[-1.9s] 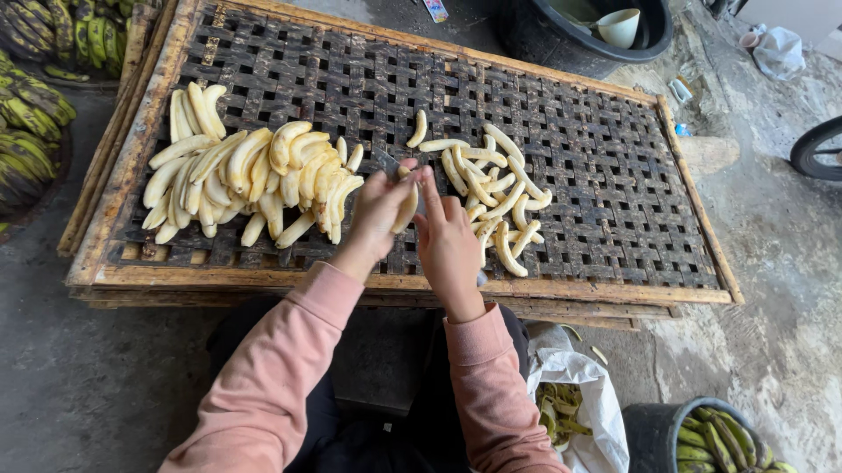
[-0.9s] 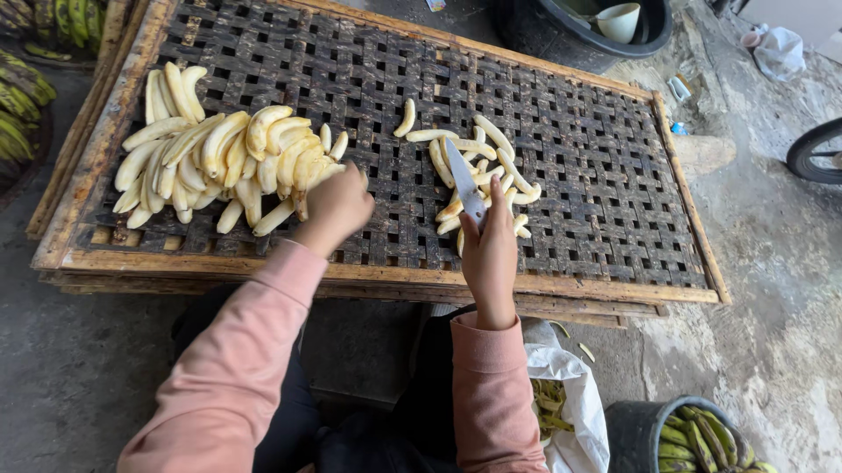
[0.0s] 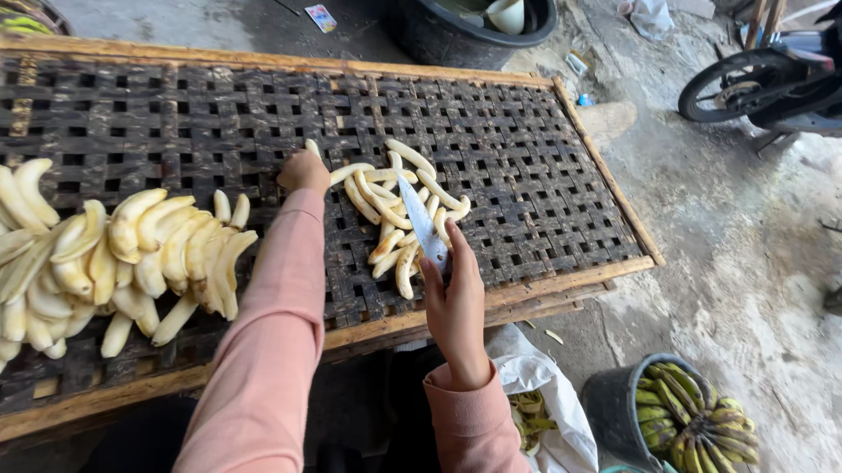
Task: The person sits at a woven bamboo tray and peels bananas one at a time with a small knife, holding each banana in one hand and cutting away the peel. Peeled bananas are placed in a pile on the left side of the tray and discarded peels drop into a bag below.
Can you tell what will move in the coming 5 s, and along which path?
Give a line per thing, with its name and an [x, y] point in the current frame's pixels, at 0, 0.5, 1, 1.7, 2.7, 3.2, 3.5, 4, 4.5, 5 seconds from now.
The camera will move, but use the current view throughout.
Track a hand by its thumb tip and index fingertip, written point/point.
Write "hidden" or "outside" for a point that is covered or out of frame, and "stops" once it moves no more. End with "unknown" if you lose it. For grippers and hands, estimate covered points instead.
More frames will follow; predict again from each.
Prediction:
small knife: [425, 229] [400, 213] [418, 212] [361, 241] [294, 285] [293, 254] [293, 236] [340, 212] [487, 208] [462, 221]
short peeled banana: [312, 150] [332, 187] [350, 335] [307, 262] [284, 269] [295, 274] [298, 274] [265, 250] [113, 218] [113, 218]
left hand: [320, 165]/[305, 157] [321, 146]/[321, 147] [383, 306]/[367, 261] [278, 216]/[294, 210] [258, 203]/[277, 200] [287, 213]/[300, 218] [303, 224]/[311, 218] [299, 216]/[296, 199] [304, 153]/[313, 136] [338, 171]/[342, 150]
right hand: [425, 258]/[452, 222] [399, 252]/[415, 216] [417, 251]/[430, 217] [380, 283]/[373, 245] [325, 311]/[306, 272] [328, 290]/[318, 250] [329, 277]/[321, 236] [358, 244]/[366, 200] [480, 239]/[506, 209] [460, 251]/[483, 219]

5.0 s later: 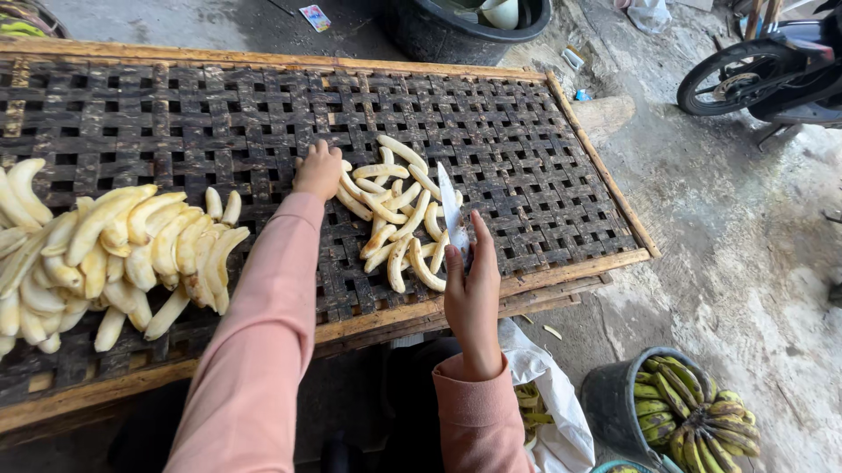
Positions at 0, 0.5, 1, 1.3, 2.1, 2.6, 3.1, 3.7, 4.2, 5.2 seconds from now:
small knife: [453, 214] [304, 249] [284, 274] [285, 261] [314, 224] [464, 202] [456, 210] [411, 204] [294, 274] [289, 238]
peeled banana: [343, 166] [296, 214] [282, 222] [287, 229] [311, 257] [254, 251] stops
peeled banana: [353, 204] [353, 204] [353, 204] [353, 204] [353, 204] [353, 204] [355, 190] [345, 177] [287, 231] [289, 255]
left hand: [332, 169]/[336, 148] [273, 173]/[283, 169] [245, 171]/[278, 161] [252, 176]/[277, 173] [297, 214]/[327, 201] [340, 197]/[335, 183] [365, 192]/[332, 173] [350, 174]/[341, 150] [274, 181]/[296, 173] [286, 201]/[303, 202]
right hand: [451, 245]/[473, 213] [331, 287]/[327, 238] [315, 304]/[308, 253] [318, 294]/[307, 247] [334, 259]/[329, 217] [459, 229]/[491, 198] [453, 239]/[477, 211] [412, 241]/[422, 210] [323, 305]/[317, 254] [324, 279]/[316, 235]

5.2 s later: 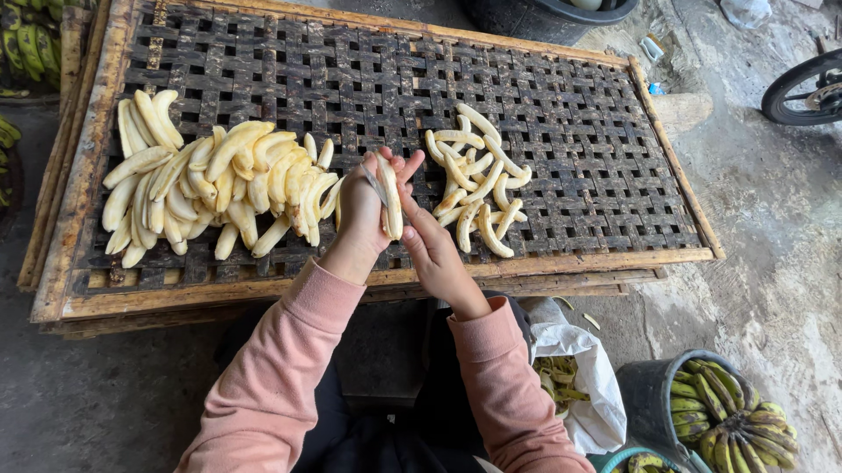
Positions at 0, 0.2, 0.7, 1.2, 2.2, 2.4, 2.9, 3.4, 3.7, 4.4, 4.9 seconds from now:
small knife: [376, 188] [379, 178] [413, 168] [475, 177] [388, 202] [375, 202] [362, 183] [372, 167] [367, 155] [500, 178] [525, 184]
peeled banana: [391, 197] [395, 205] [389, 180] hidden hidden hidden hidden hidden hidden hidden hidden
peeled banana: [458, 173] [458, 173] [458, 173] [458, 173] [389, 166] [376, 172] [373, 187] [385, 199] [382, 204] [308, 199] [308, 199]
left hand: [372, 155]/[387, 158] [380, 165]/[393, 162] [401, 167]/[398, 155] [373, 179]/[359, 148] [348, 116]/[369, 116] [329, 119]/[351, 120] [346, 129]/[362, 140] [374, 149]/[384, 157] [370, 158]/[392, 150] [369, 167]/[371, 138] [434, 153]/[411, 142]
right hand: [402, 230]/[399, 189] [403, 221]/[401, 182] [418, 197]/[430, 153] [472, 202]/[503, 165] [406, 235]/[410, 189] [394, 237]/[395, 191] [389, 229]/[387, 188] [395, 217]/[392, 178] [390, 210]/[388, 171] [494, 210]/[525, 168] [516, 214]/[550, 183]

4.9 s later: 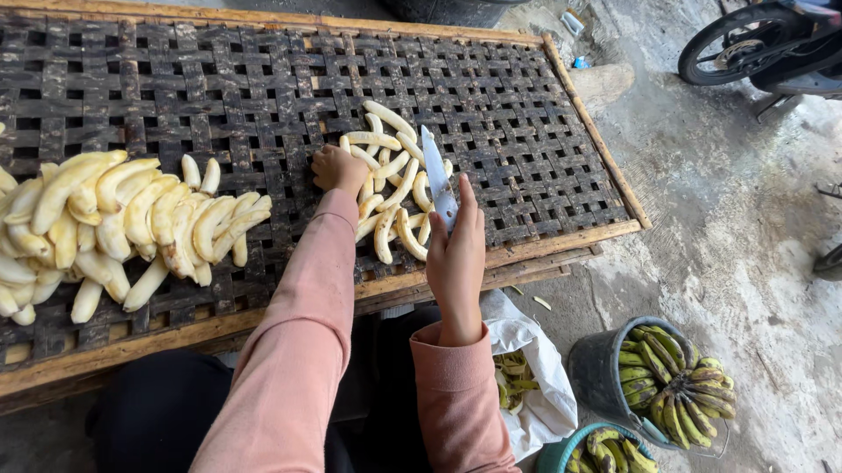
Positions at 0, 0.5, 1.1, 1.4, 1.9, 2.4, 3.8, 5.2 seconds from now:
small knife: [439, 181] [368, 185] [274, 222] [270, 224] [258, 200] [287, 188] [498, 305] [259, 192]
curved peeled banana: [346, 150] [310, 135] [235, 199] [220, 192] [260, 215] [262, 210] [220, 214] [220, 214]
peeled banana: [372, 138] [372, 138] [372, 138] [372, 138] [372, 138] [372, 138] [315, 144] [297, 209]
left hand: [355, 153]/[328, 145] [320, 103]/[309, 74] [211, 136]/[229, 113] [200, 144]/[227, 135] [250, 161]/[264, 162] [266, 162]/[294, 154] [292, 98]/[315, 95] [258, 152]/[277, 159]
right hand: [435, 214]/[465, 177] [379, 227]/[387, 184] [305, 256]/[281, 213] [299, 258]/[284, 213] [294, 244]/[284, 198] [301, 217]/[298, 167] [506, 292]/[483, 292] [302, 240]/[291, 194]

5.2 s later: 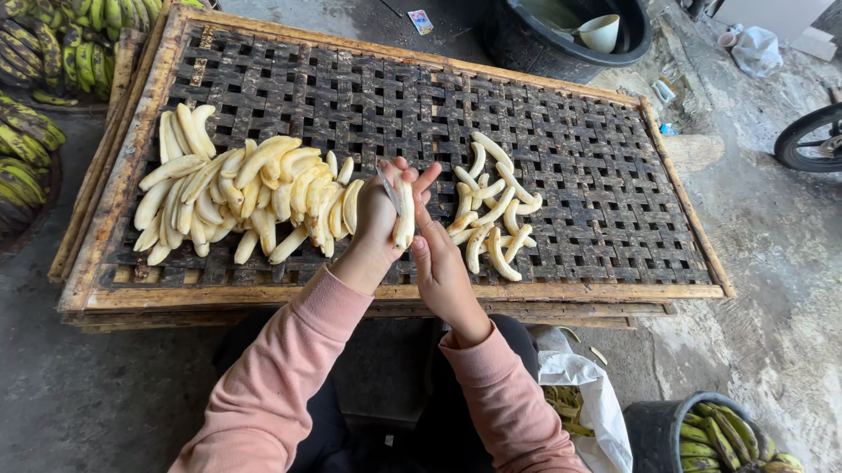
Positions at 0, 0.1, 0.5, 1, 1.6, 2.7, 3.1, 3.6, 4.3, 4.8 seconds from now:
small knife: [391, 192] [393, 189] [400, 174] [519, 190] [575, 214] [386, 213] [395, 225] [381, 197] [413, 182] [555, 197]
peeled banana: [404, 214] [407, 217] [411, 223] [367, 207] [328, 192] hidden hidden hidden hidden hidden
bruised peeled banana: [462, 223] [462, 223] [462, 223] [457, 221] [454, 218] [382, 176] [379, 176] [394, 196] [391, 190] [327, 198]
left hand: [388, 160]/[402, 169] [396, 168]/[407, 172] [398, 175]/[424, 168] [388, 191]/[372, 159] [455, 219]/[457, 199] [335, 136]/[374, 135] [335, 127]/[372, 133] [359, 141]/[385, 153] [408, 179]/[409, 165] [468, 217]/[449, 186]
right hand: [416, 237]/[414, 198] [419, 234]/[418, 195] [421, 225]/[419, 186] [507, 212]/[549, 180] [562, 240]/[597, 220] [408, 256]/[410, 209] [409, 255]/[404, 212] [411, 242]/[409, 200] [423, 211]/[440, 170] [544, 225]/[583, 204]

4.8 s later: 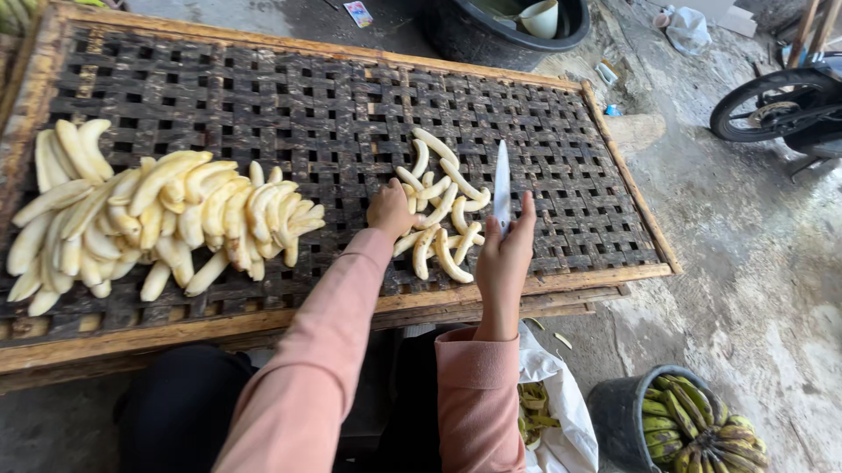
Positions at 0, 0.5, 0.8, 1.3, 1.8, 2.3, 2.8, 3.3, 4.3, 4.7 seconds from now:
small knife: [501, 191] [429, 270] [353, 234] [308, 237] [305, 215] [315, 194] [372, 182] [518, 199] [312, 226] [304, 227]
peeled banana: [409, 200] [367, 179] [322, 187] [309, 190] [327, 210] [336, 228] [307, 202] [264, 206] hidden hidden
peeled banana: [409, 177] [409, 177] [409, 177] [409, 177] [409, 177] [409, 177] [409, 177] [423, 189] [305, 200] [295, 204]
left hand: [419, 216]/[397, 185] [368, 171]/[369, 149] [291, 147]/[315, 139] [269, 152]/[296, 141] [296, 164]/[318, 170] [321, 178]/[338, 180] [334, 197]/[328, 179] [425, 180]/[434, 178] [261, 149]/[291, 148] [242, 149]/[273, 149]
right hand: [493, 220]/[529, 195] [429, 230]/[435, 195] [364, 258]/[356, 217] [332, 273]/[327, 226] [338, 258]/[333, 216] [343, 236]/[339, 196] [379, 209]/[397, 160] [506, 230]/[547, 206] [336, 266]/[331, 218] [333, 266]/[325, 221]

